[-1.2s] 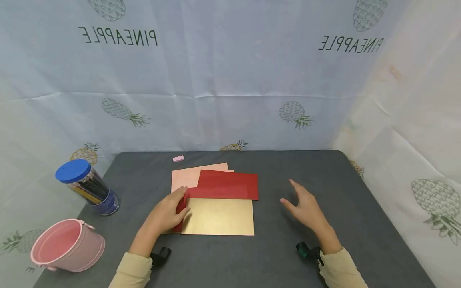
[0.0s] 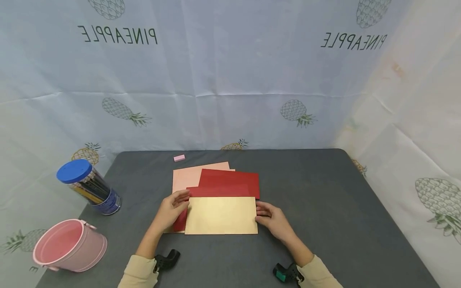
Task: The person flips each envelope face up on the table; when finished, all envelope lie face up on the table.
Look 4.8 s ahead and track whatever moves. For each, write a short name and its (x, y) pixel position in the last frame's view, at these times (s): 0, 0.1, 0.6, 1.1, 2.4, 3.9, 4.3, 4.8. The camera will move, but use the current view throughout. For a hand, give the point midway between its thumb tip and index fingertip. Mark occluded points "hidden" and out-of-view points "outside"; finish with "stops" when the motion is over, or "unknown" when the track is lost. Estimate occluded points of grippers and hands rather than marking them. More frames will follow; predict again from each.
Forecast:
gold envelope: (222, 215) (223, 214) (224, 211) (226, 210) (241, 157) (267, 181) (297, 174) (304, 171)
left hand: (188, 199) (187, 198) (191, 199) (191, 199) (238, 179) (239, 177) (272, 170) (281, 168)
right hand: (255, 213) (256, 211) (258, 208) (260, 206) (235, 180) (295, 174) (324, 168) (329, 166)

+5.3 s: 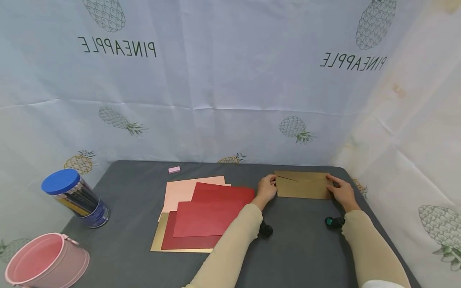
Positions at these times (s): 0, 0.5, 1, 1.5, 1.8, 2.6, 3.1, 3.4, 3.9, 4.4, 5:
red envelope: (207, 218) (207, 218) (207, 218) (207, 218) (207, 218) (209, 220) (210, 218) (210, 217) (218, 197) (210, 182) (238, 193)
left hand: (278, 183) (278, 184) (234, 200) (179, 201) (176, 203) (177, 203) (181, 204) (181, 203) (194, 190) (235, 184) (221, 185)
right hand: (331, 181) (335, 179) (313, 194) (267, 215) (250, 222) (248, 220) (250, 219) (251, 218) (257, 196) (239, 194) (263, 188)

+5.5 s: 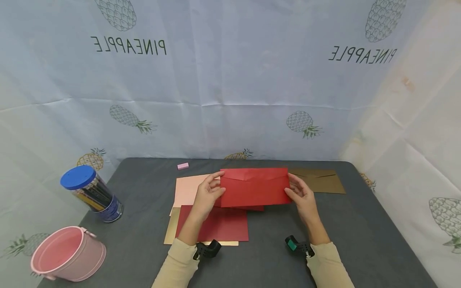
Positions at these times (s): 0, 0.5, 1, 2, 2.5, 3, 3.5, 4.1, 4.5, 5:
red envelope: (255, 187) (271, 192) (313, 192) (316, 191) stops
left hand: (224, 182) (241, 187) (284, 187) (289, 187) (289, 188) (289, 190) (289, 189) (270, 186) (235, 180) (202, 181)
right hand: (289, 183) (302, 189) (341, 189) (344, 187) (343, 188) (344, 188) (347, 187) (330, 183) (289, 190) (265, 198)

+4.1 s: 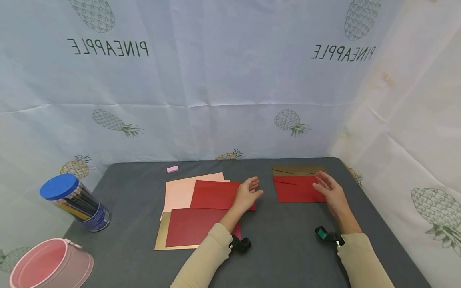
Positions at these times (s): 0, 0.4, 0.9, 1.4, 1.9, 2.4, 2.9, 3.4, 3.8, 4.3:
red envelope: (223, 195) (223, 195) (223, 195) (223, 196) (224, 192) (226, 190) (226, 185) (227, 161) (241, 157) (253, 174)
left hand: (261, 185) (225, 180) (192, 183) (194, 186) (195, 182) (196, 180) (194, 173) (242, 176) (229, 171) (227, 173)
right hand: (319, 179) (279, 188) (256, 197) (255, 197) (256, 195) (258, 192) (260, 186) (251, 173) (235, 182) (272, 173)

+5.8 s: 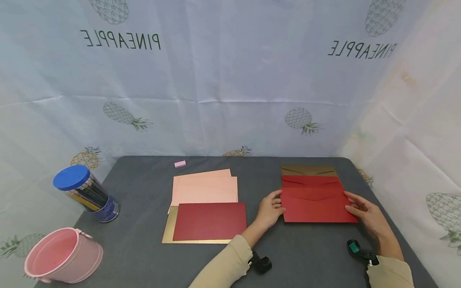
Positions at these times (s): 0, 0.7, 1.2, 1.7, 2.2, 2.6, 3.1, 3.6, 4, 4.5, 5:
left hand: (285, 201) (290, 196) (290, 198) (291, 199) (290, 198) (275, 194) (218, 196) (185, 204) (177, 208) (178, 204) (179, 202)
right hand: (347, 200) (350, 196) (349, 197) (349, 197) (357, 196) (336, 195) (285, 209) (252, 221) (246, 224) (246, 221) (248, 218)

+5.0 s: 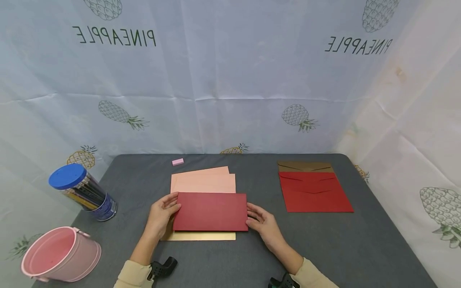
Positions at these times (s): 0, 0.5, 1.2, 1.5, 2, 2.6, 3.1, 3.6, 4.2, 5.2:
dark red envelope: (212, 211) (215, 214) (233, 183) (233, 166) (251, 181) (248, 182) (252, 188) (294, 208) (322, 210) (320, 208)
left hand: (177, 200) (180, 200) (202, 181) (239, 184) (222, 177) (217, 178) (222, 182) (260, 204) (289, 205) (289, 207)
right hand: (246, 215) (247, 216) (256, 191) (244, 185) (242, 189) (285, 177) (287, 183) (326, 202) (353, 205) (353, 205)

